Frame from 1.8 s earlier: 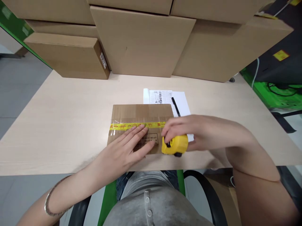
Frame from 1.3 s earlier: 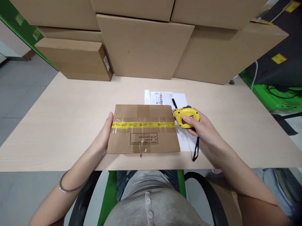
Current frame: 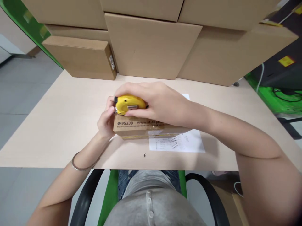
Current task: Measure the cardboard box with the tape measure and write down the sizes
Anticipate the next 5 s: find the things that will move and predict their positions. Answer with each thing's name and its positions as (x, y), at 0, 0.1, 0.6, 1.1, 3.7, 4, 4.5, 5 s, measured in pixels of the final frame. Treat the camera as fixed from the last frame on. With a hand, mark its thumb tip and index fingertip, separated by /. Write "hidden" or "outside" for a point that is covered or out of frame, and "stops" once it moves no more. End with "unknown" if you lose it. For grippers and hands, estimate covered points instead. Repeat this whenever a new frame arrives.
small cardboard box with yellow tape: (150, 119) (150, 119) (152, 117) (152, 116) (143, 126) stops
yellow tape measure: (130, 104) (146, 105) (209, 102) (209, 102) (155, 116) stops
black pen: hidden hidden hidden hidden (206, 120) (210, 132) (213, 139) (211, 138)
left hand: (111, 104)/(120, 103) (115, 109)/(120, 104) (115, 110)/(120, 105) (116, 110)/(120, 105) (122, 108)/(130, 114) (125, 108)/(131, 112) stops
right hand: (128, 112)/(116, 103) (145, 113)/(133, 100) (208, 112)/(204, 95) (206, 112)/(204, 95) (188, 128)/(193, 131) (184, 133)/(192, 138) (185, 136)/(195, 143) (184, 136)/(195, 143)

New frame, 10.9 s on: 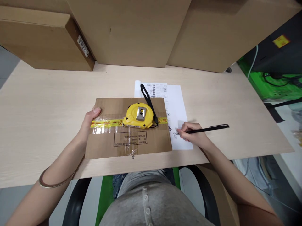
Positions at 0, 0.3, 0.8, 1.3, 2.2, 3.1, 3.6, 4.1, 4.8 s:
black pen: (203, 129) (203, 129) (203, 128) (203, 129) (200, 130) (200, 130) (184, 118) (164, 123) (164, 123)
right hand: (176, 131)/(186, 136) (176, 131)/(185, 135) (177, 131)/(186, 136) (175, 130)/(185, 136) (173, 131)/(181, 136) (173, 130)/(181, 136) (174, 126)/(187, 134) (170, 105)/(173, 106) (126, 202)/(137, 164)

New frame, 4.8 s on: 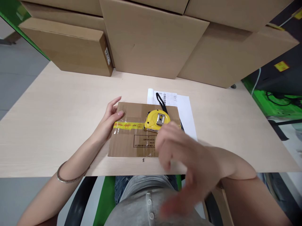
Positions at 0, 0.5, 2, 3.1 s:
yellow tape measure: (158, 121) (150, 120) (197, 124) (166, 112)
left hand: (123, 110)/(122, 99) (110, 108)/(128, 107) (119, 116)/(125, 109) (115, 120)/(125, 106)
right hand: (159, 192)/(166, 161) (140, 130)/(148, 110) (190, 131)/(187, 118) (159, 130)/(158, 108)

